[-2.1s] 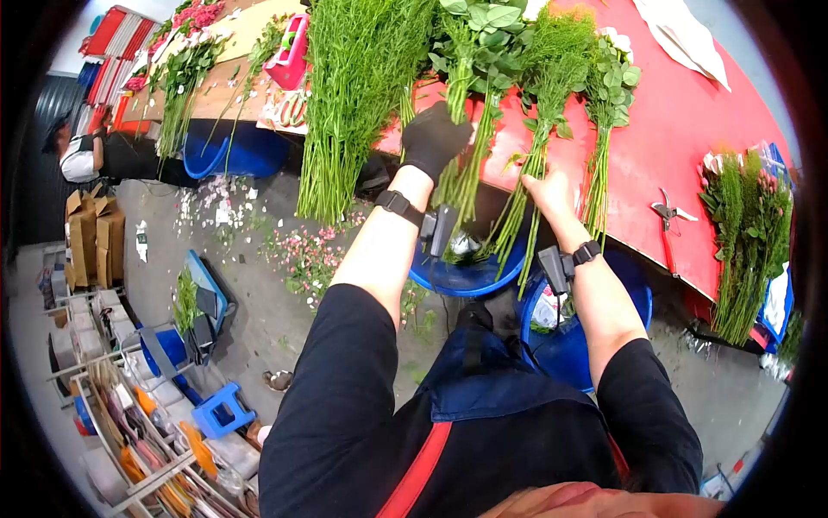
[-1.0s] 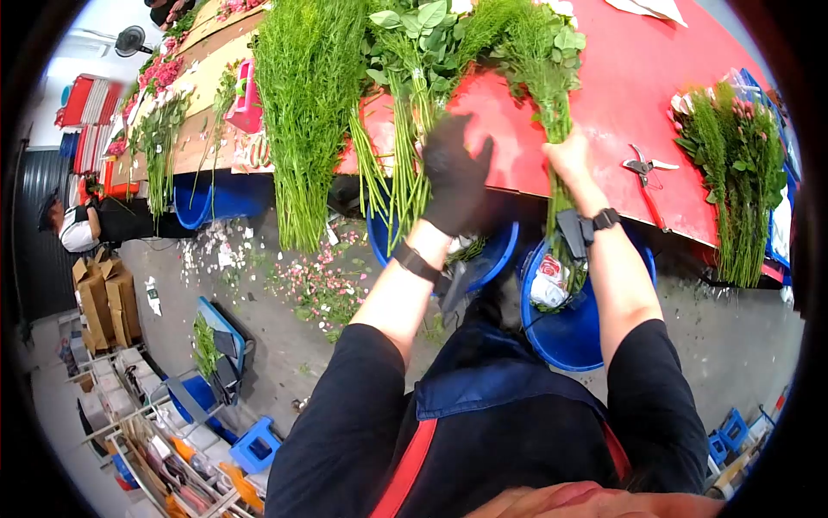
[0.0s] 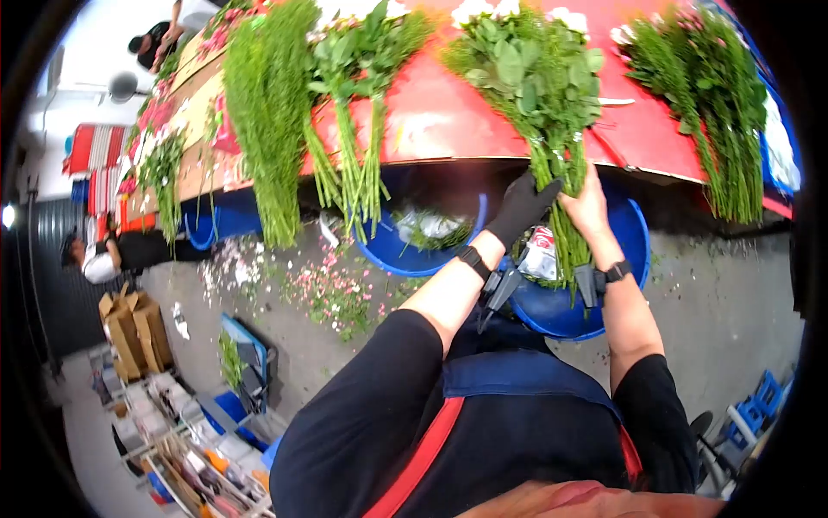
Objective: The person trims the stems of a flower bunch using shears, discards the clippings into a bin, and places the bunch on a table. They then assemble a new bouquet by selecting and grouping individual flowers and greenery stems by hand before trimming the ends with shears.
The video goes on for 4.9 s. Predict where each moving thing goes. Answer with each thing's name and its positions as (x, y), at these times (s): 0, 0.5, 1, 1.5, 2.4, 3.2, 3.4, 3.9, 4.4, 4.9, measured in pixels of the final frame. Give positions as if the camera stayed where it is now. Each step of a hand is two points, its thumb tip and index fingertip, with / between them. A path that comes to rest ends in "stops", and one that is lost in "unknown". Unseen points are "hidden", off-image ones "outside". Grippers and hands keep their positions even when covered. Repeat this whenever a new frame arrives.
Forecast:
red-handled pruning shears: (608, 117) (608, 117) (608, 117) (608, 117) (608, 117) (587, 111) (604, 146) (598, 302) (597, 298) (594, 314)
bouquet of roses and greenery: (543, 110) (537, 108) (572, 116) (523, 130) (400, 141) (423, 277) (432, 318) (445, 319) (463, 345) (452, 327)
left hand: (559, 185)/(551, 173) (518, 123)/(515, 123) (498, 150)/(504, 156) (509, 187)/(522, 184) (438, 204)/(453, 180) (435, 286)/(431, 261) (450, 298)/(431, 276) (444, 304)/(445, 283) (484, 324)/(483, 304) (456, 310)/(453, 297)
right hand: (560, 190)/(582, 157) (555, 172)/(554, 170) (572, 203)/(581, 200) (544, 230)/(551, 219) (481, 251)/(489, 206) (607, 151)/(610, 102) (622, 177)/(627, 169) (609, 319)/(598, 313) (595, 324)/(590, 317) (601, 335)/(594, 325)

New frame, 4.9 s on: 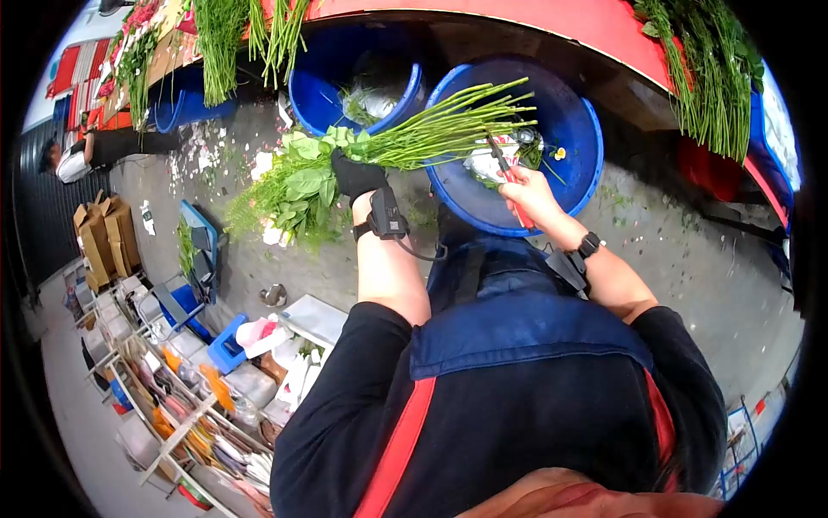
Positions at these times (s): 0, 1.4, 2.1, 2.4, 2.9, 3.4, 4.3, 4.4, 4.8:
red-handled pruning shears: (507, 179) (495, 146) (510, 174) (498, 154) (504, 172) (499, 157) (502, 156) (496, 149) (492, 20)
bouquet of roses and greenery: (343, 166) (342, 172) (346, 181) (349, 187) (349, 191) (352, 194) (343, 189) (341, 188) (289, 166)
left hand: (347, 146)/(349, 135) (360, 147)/(353, 136) (352, 162)/(352, 151) (377, 172)/(374, 162) (365, 180)/(367, 169) (369, 179)/(369, 167) (349, 172)/(353, 160) (349, 172)/(354, 160) (301, 138)/(309, 120)
right hand: (501, 189)/(497, 180) (482, 150)/(484, 153) (499, 184)/(496, 162) (488, 169)/(482, 136) (498, 187)/(494, 162) (503, 181)/(497, 150) (490, 159)/(489, 155) (482, 154)/(483, 151) (494, 42)/(507, 11)

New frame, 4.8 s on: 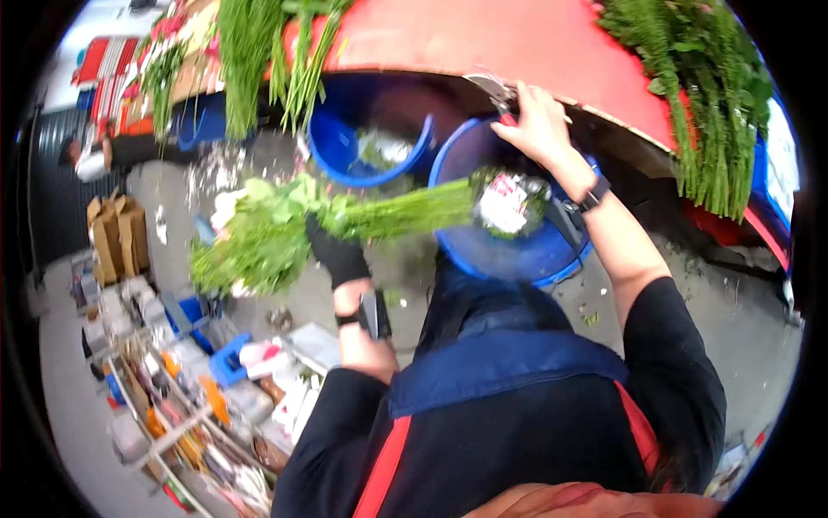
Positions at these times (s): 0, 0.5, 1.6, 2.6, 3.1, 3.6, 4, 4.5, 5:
red-handled pruning shears: (502, 98) (513, 63) (513, 63) (513, 63) (513, 63) (513, 63) (513, 63) (513, 63) (493, 62)
bouquet of roses and greenery: (304, 231) (404, 5) (575, 0) stops
bouquet of roses and greenery: (307, 52) (307, 52) (300, 6) outside outside (341, 36) (345, 53) (287, 97) (265, 133)
left hand: (316, 212)/(323, 192) (436, 24)/(442, 14) (297, 44)/(267, 42) (285, 24)/(285, 22) (355, 28)/(366, 17) (368, 100)/(376, 88) (410, 130)/(413, 104) (355, 157)/(361, 126) (300, 138)/(312, 126)
right hand: (501, 125)/(517, 91) (472, 91)/(493, 56) (314, 36)/(331, 37) (344, 21)/(357, 18) (391, 80)/(401, 64) (425, 144)/(440, 103) (430, 163)/(438, 99) (392, 185)/(391, 113) (444, 89)/(484, 42)

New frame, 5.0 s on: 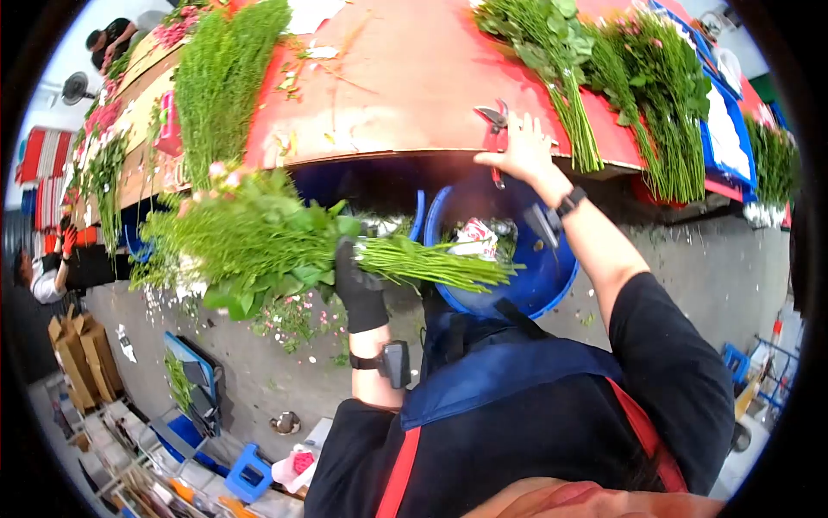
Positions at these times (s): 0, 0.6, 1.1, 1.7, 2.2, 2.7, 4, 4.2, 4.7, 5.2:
red-handled pruning shears: (498, 129) (525, 278) (520, 286) (529, 305) (525, 298) (518, 288) (516, 283) (510, 284) (505, 286) (504, 289)
bouquet of roses and greenery: (298, 246) (378, 313) (454, 342) (490, 352) (484, 340) (471, 328) (494, 320) (474, 321) (477, 331) (455, 330)
left hand: (343, 245)/(351, 229) (336, 257)/(339, 245) (387, 257)/(394, 242) (394, 273)/(396, 261) (393, 279)/(397, 269) (409, 272)/(405, 266) (437, 288)/(423, 279) (421, 289)/(414, 280) (427, 300)/(421, 296) (410, 299)/(407, 290)
right hand: (480, 169)/(507, 117) (523, 295)/(512, 272) (520, 292)/(508, 284) (530, 311)/(521, 300) (525, 307)/(519, 299) (523, 298)/(509, 274) (518, 296)/(509, 274) (520, 304)/(512, 283) (511, 300)/(500, 277) (506, 303)/(495, 285)

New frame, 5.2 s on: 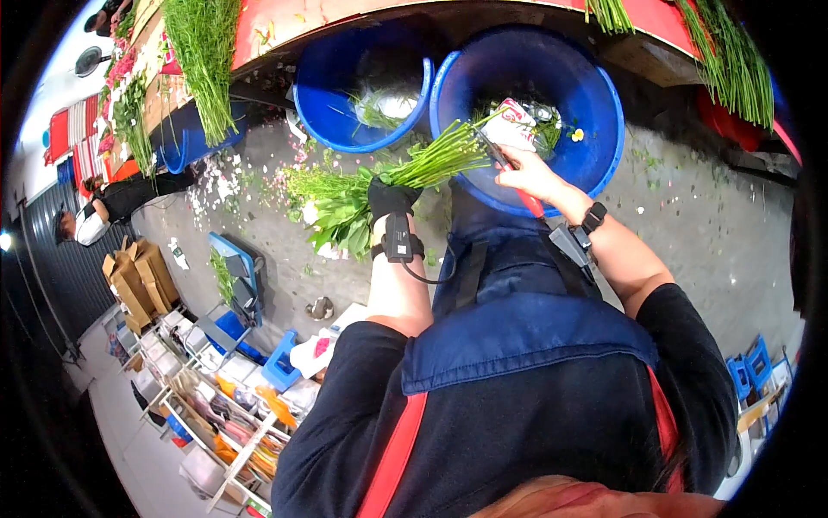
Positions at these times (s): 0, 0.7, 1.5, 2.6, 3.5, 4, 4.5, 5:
red-handled pruning shears: (507, 167) outside stops
bouquet of roses and greenery: (369, 192) (153, 76) hidden (73, 200) hidden hidden hidden hidden
thin spray rose stems: hidden hidden hidden (111, 168) (143, 93) (144, 73) (159, 65) (159, 65)
left hand: (401, 172)/(401, 162) (257, 139)/(274, 124) (379, 44)/(386, 32) (213, 292)/(210, 288) (82, 148)/(79, 145) (139, 126)/(134, 119) (128, 123)/(131, 117) (141, 119)/(142, 109)
right hand: (499, 180)/(490, 158) outside outside (172, 208)/(175, 205) (159, 124)/(159, 126) (149, 108)/(154, 107) (162, 95)/(166, 92) (217, 101)/(221, 104)

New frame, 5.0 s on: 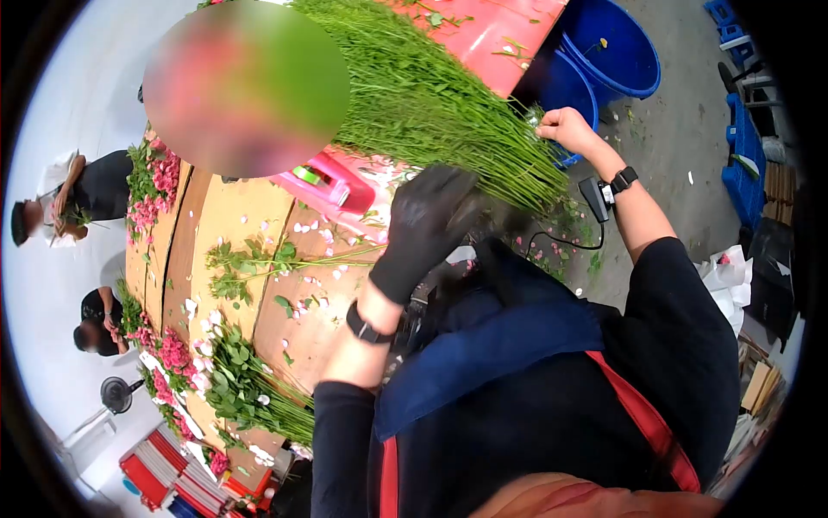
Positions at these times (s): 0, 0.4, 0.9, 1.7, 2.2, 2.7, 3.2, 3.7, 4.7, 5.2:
small bunch of feathery greenery: hidden (469, 45) (267, 157) (342, 250) (328, 243) (313, 241) (299, 274) (291, 430) (277, 454) (290, 457)
small bunch of white roses: hidden hidden hidden hidden hidden hidden hidden hidden (231, 378) (275, 439)
left hand: (473, 206)/(470, 176) (475, 144)/(480, 102) (358, 139)/(352, 107) (358, 239)/(374, 198) (403, 262)/(405, 233) (361, 234)/(365, 219) (341, 268)/(346, 239) (301, 415)/(301, 396) (284, 452)/(283, 438) (306, 450)/(299, 439)
right hand: (540, 126)/(546, 126) (584, 91)/(578, 91) (535, 166)/(522, 157) (539, 181)/(532, 180) (461, 267)/(461, 271) (429, 241)/(433, 248) (458, 275)/(465, 280) (390, 358)/(398, 351) (273, 396)/(275, 392) (313, 445)/(304, 443)

